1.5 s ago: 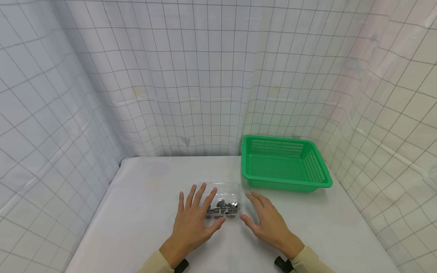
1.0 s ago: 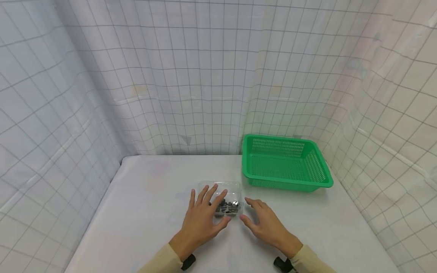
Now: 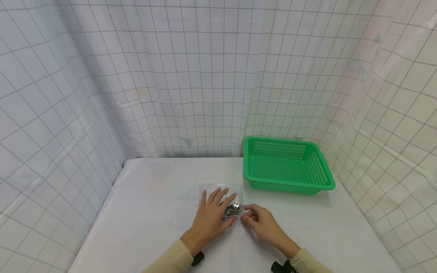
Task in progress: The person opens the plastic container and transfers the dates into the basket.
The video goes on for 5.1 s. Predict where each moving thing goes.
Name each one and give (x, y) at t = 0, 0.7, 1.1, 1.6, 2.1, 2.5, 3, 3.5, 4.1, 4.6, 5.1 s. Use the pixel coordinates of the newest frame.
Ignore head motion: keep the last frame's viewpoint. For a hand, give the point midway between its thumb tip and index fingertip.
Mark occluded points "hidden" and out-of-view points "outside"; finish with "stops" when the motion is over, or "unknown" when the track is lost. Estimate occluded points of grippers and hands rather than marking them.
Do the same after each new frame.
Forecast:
left hand: (229, 205) (232, 208) (234, 210) (235, 212) (233, 214) (233, 212) (231, 211) (219, 207) (219, 207) (217, 203) (215, 205)

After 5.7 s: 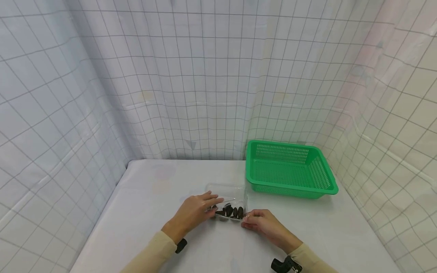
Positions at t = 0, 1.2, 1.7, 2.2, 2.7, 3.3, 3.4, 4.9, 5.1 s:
left hand: (212, 203) (201, 182) (195, 182) (197, 197) (202, 207) stops
right hand: (236, 221) (239, 224) (240, 226) (240, 225) (240, 222) (239, 205) (237, 203) (217, 216) (217, 216)

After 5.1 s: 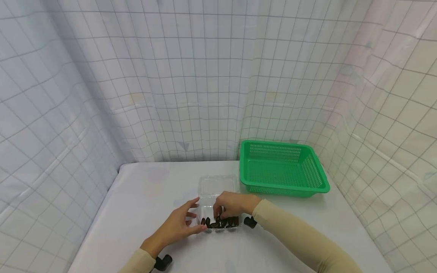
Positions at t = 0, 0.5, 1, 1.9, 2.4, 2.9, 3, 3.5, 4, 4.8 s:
dark brown date: (218, 215) (219, 216) (220, 211) (243, 176) (260, 162) (261, 162) (262, 162) (262, 160) (261, 179) (261, 179)
right hand: (211, 218) (211, 217) (213, 212) (235, 179) (250, 165) (253, 164) (254, 164) (254, 163) (254, 160) (240, 170)

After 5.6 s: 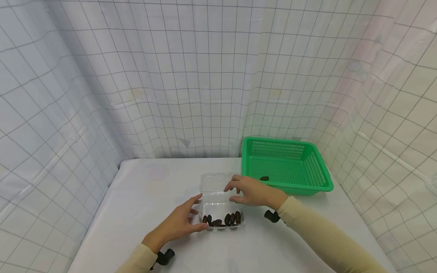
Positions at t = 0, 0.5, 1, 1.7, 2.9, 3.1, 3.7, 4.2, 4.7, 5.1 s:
dark brown date: (227, 219) (227, 219) (227, 218) (227, 217) (225, 208) (227, 200) (247, 161) (257, 154) stops
right hand: (221, 196) (216, 216) (219, 224) (219, 222) (218, 210) (221, 202) (240, 164) (250, 156) stops

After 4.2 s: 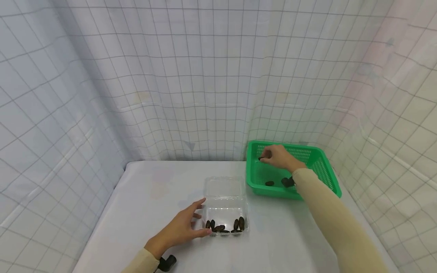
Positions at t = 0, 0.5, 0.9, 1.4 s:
dark brown date: (262, 159) (265, 156) (265, 157) (272, 165)

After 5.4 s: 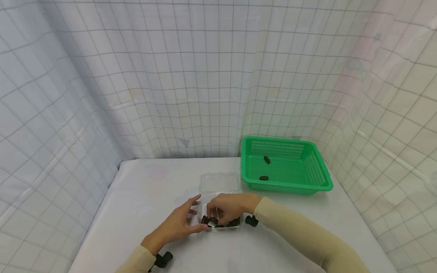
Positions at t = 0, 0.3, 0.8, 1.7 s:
dark brown date: (214, 220) (215, 213) (221, 199) (242, 167)
right hand: (207, 220) (208, 213) (215, 200) (235, 168)

